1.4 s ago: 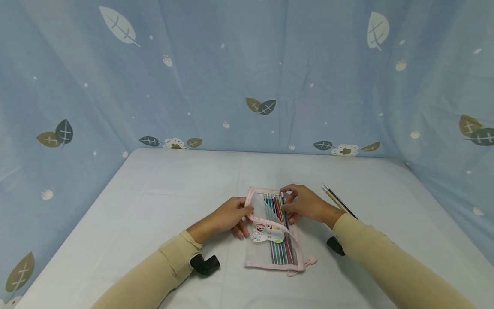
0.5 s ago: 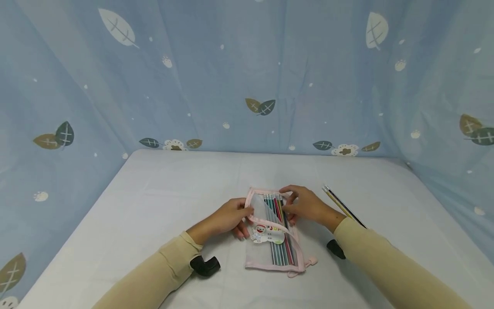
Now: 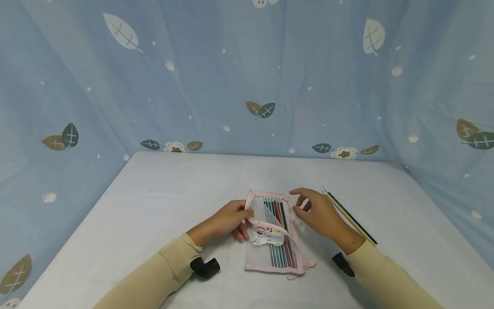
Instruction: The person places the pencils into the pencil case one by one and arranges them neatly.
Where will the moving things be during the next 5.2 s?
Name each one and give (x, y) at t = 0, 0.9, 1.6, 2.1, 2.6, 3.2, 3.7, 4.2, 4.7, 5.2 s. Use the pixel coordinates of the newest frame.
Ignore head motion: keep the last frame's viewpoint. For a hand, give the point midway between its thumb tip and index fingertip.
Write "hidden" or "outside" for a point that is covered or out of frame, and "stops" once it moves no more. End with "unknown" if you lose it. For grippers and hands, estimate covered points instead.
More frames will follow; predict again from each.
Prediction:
gold pencil: (347, 219) hidden (346, 216) (347, 217) (349, 221) (346, 224) (342, 225) (340, 222) (330, 213) (320, 214)
right hand: (290, 202) (314, 198) (325, 199) (330, 201) (331, 203) (329, 200) (321, 198) (323, 190) (323, 183) (317, 184)

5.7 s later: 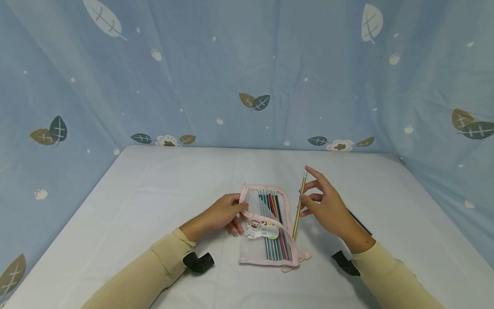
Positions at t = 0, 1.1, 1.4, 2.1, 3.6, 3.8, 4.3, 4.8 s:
gold pencil: (299, 206) (289, 217) (288, 220) (285, 222) stops
right hand: (302, 182) (285, 191) (279, 194) (275, 198) (298, 192) (305, 188) (317, 185) (329, 187)

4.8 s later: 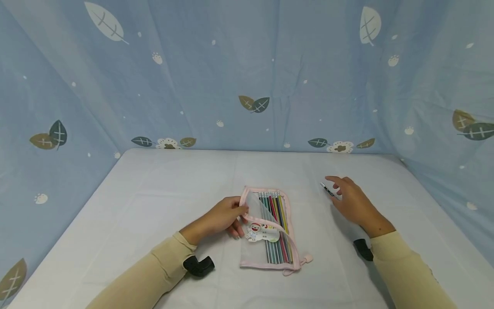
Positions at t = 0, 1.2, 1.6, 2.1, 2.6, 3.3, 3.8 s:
dark navy pencil: (346, 210) (347, 215) (347, 211) (340, 209) (330, 200) (310, 201) hidden
right hand: (329, 189) (336, 197) (333, 194) (325, 185) (324, 176) (317, 174) unknown

